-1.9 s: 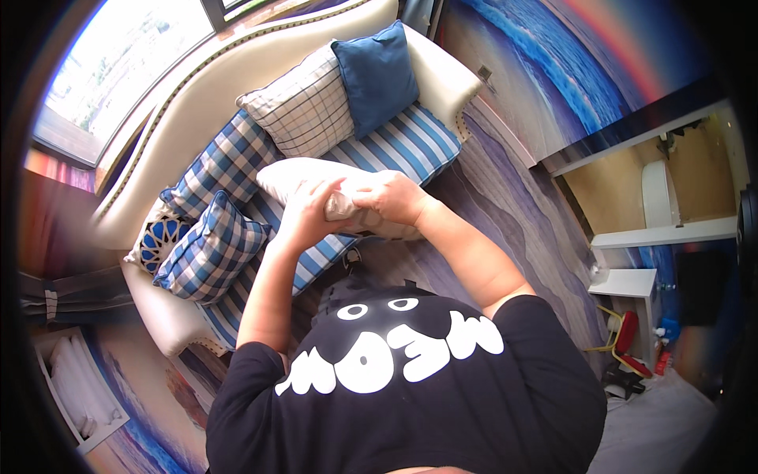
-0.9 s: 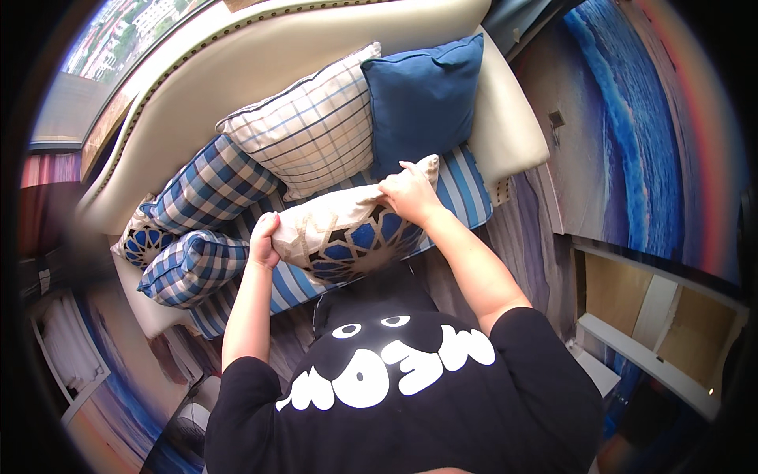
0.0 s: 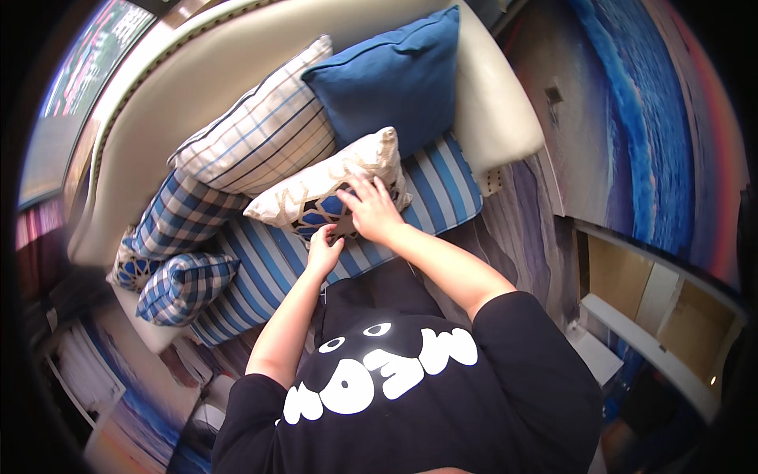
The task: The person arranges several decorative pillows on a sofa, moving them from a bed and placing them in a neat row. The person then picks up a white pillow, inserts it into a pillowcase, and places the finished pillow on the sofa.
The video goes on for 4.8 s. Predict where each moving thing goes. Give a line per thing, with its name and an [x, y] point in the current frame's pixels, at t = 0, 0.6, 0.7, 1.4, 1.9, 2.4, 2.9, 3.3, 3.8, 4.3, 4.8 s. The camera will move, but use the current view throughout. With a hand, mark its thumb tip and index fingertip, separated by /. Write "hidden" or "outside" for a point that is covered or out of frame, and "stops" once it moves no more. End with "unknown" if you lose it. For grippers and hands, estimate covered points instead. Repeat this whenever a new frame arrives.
cream cushion with blue starburst pattern: [329, 196] [358, 199] stops
left hand: [342, 240]/[333, 226] [395, 294]/[397, 286] [414, 322]/[417, 315] [454, 433]/[452, 429] [483, 445]/[481, 441] [492, 448]/[488, 446] [429, 466]/[426, 463] outside outside outside outside
right hand: [358, 210]/[343, 194] [408, 325]/[408, 313] [423, 349]/[424, 340] [451, 448]/[455, 443] [471, 459]/[475, 455] [481, 461]/[482, 458] outside outside outside outside outside

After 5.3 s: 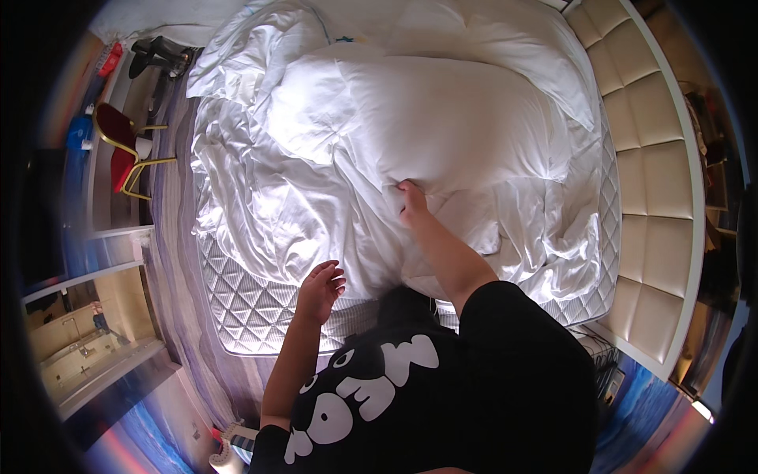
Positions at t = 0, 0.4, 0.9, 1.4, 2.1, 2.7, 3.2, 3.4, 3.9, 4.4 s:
off-white pillow insert: [450, 122] [455, 132] [406, 204] [388, 206] [397, 270] [345, 299] [280, 341] [265, 358] [241, 360] [223, 403]
white pillowcase: [450, 122] [455, 132] [406, 204] [388, 206] [397, 270] [379, 317] [299, 359] [292, 386] [270, 380] [254, 427]
left hand: [330, 267]/[335, 262] [346, 253]/[352, 248] [287, 257]/[296, 252] [299, 258]/[297, 254] [354, 308]/[353, 305] [224, 256]/[227, 243] [295, 358]/[293, 345] [290, 379]/[289, 369] [251, 356]/[244, 360] [248, 395]/[237, 399]
right hand: [399, 184]/[400, 185] [395, 206]/[395, 205] [360, 313]/[346, 304] [465, 189]/[477, 187] [368, 318]/[373, 310] [392, 336]/[392, 305] [304, 368]/[285, 341] [325, 385]/[287, 364] [258, 370]/[248, 359] [279, 423]/[253, 412]

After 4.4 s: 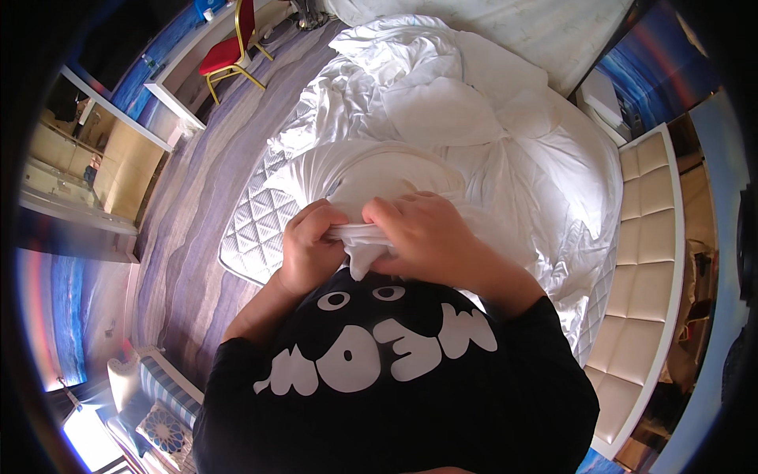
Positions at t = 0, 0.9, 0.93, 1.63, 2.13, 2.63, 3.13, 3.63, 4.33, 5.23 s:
off-white pillow insert: [385, 184] [391, 185] [391, 185] [398, 199] [399, 207] [404, 207] [365, 193] [334, 205] [312, 207] [285, 205]
white pillowcase: [379, 231] [386, 222] [386, 221] [446, 223] [452, 235] [455, 234] [466, 212] [396, 223] [400, 222] [368, 196]
left hand: [341, 232]/[342, 220] [344, 199]/[349, 189] [342, 197]/[347, 189] [339, 171]/[339, 154] [363, 238]/[372, 216] [370, 226]/[378, 214] [224, 158]/[240, 160] [223, 182]/[222, 182] [366, 225]/[372, 209] [268, 168]/[259, 169]
right hand: [376, 260]/[379, 224] [378, 213]/[365, 197] [378, 211]/[366, 197] [381, 260]/[374, 257] [389, 265]/[375, 252] [376, 259]/[380, 252] [408, 281]/[410, 258] [404, 230]/[412, 186] [420, 220]/[432, 207] [471, 177]/[477, 192]

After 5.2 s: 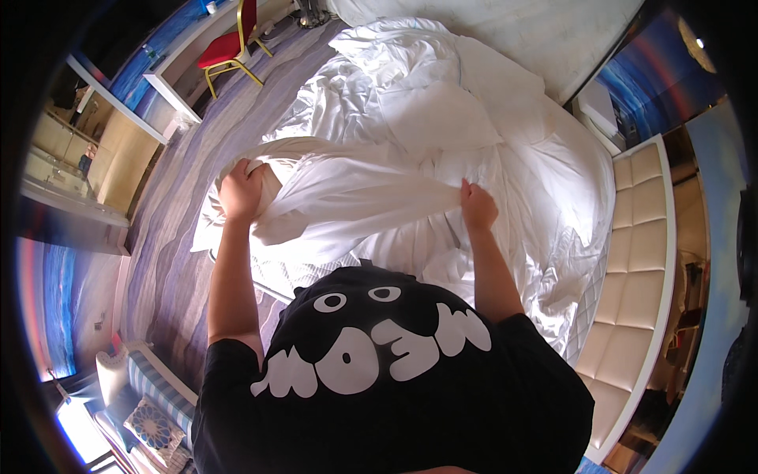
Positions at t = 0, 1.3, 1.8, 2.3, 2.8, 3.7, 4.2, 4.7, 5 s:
off-white pillow insert: [278, 201] [304, 219] [323, 220] [355, 208] [365, 222] [365, 250] [395, 249] [386, 230] [386, 218]
white pillowcase: [361, 196] [344, 216] [311, 180] [318, 184] [313, 201] [306, 209] [316, 208] [311, 184] [314, 158]
left hand: [262, 164]/[254, 164] [332, 199]/[335, 180] [277, 265]/[257, 238] [329, 231]/[339, 220] [296, 234]/[289, 223] [382, 211]/[379, 218] [384, 212]/[374, 231] [356, 220]/[349, 229] [359, 240]/[358, 233]
right hand: [464, 180]/[469, 196] [371, 218]/[374, 184] [384, 201]/[384, 186] [375, 223]/[365, 198] [390, 210]/[395, 203] [402, 222]/[391, 203] [415, 209]/[417, 225] [352, 153]/[380, 156] [328, 188]/[344, 184]

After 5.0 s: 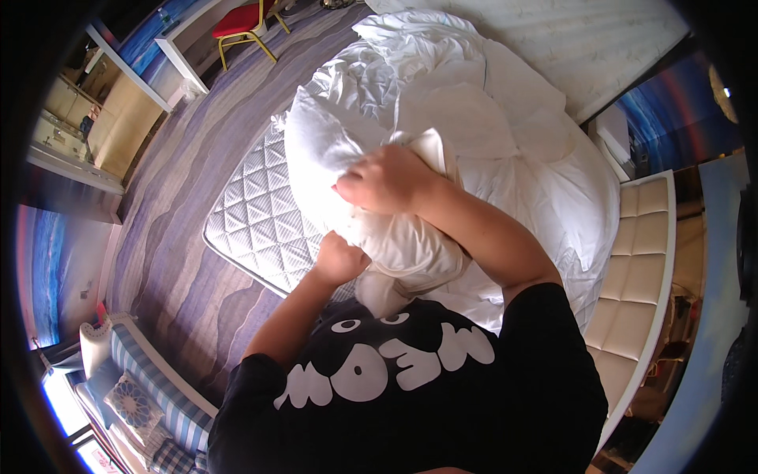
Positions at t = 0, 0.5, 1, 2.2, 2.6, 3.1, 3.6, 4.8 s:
off-white pillow insert: [403, 231] [419, 246] [426, 247] [445, 266] [438, 265] [406, 247] [427, 260] [436, 239]
white pillowcase: [332, 154] [357, 171] [359, 173] [341, 205] [335, 208] [317, 187] [290, 223] [323, 217]
left hand: [369, 248]/[369, 240] [369, 233]/[380, 209] [368, 208]/[371, 196] [361, 249]/[365, 240] [358, 256]/[355, 237] [293, 203]/[294, 190] [378, 224]/[384, 182] [359, 307]/[381, 288]
right hand: [345, 192]/[364, 191] [370, 255]/[378, 256] [383, 250]/[387, 249] [379, 261]/[390, 248] [365, 262]/[364, 258] [406, 258]/[409, 253] [369, 291]/[372, 287] [405, 237]/[405, 200]

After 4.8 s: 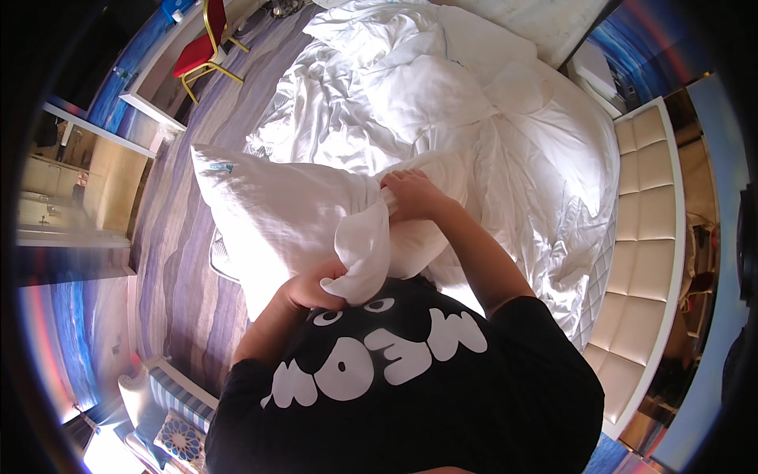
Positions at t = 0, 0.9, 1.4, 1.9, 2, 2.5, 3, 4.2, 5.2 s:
off-white pillow insert: [417, 219] [430, 229] [415, 233] [432, 232] [437, 233] [435, 234] [436, 237] [394, 235] [387, 226]
white pillowcase: [296, 225] [285, 231] [257, 224] [312, 228] [322, 228] [324, 234] [318, 245] [303, 188] [299, 191]
left hand: [348, 304]/[368, 281] [347, 270]/[345, 244] [255, 248]/[252, 232] [313, 252]/[300, 238] [330, 257]/[319, 243] [334, 274]/[321, 246] [268, 265]/[269, 265] [260, 204]/[259, 190] [320, 220]/[317, 216]
right hand: [390, 223]/[382, 186] [355, 261]/[360, 252] [365, 271]/[382, 257] [387, 267]/[385, 246] [368, 270]/[360, 250] [344, 246]/[334, 224] [361, 268]/[351, 232] [384, 269]/[363, 271] [474, 214]/[463, 206]

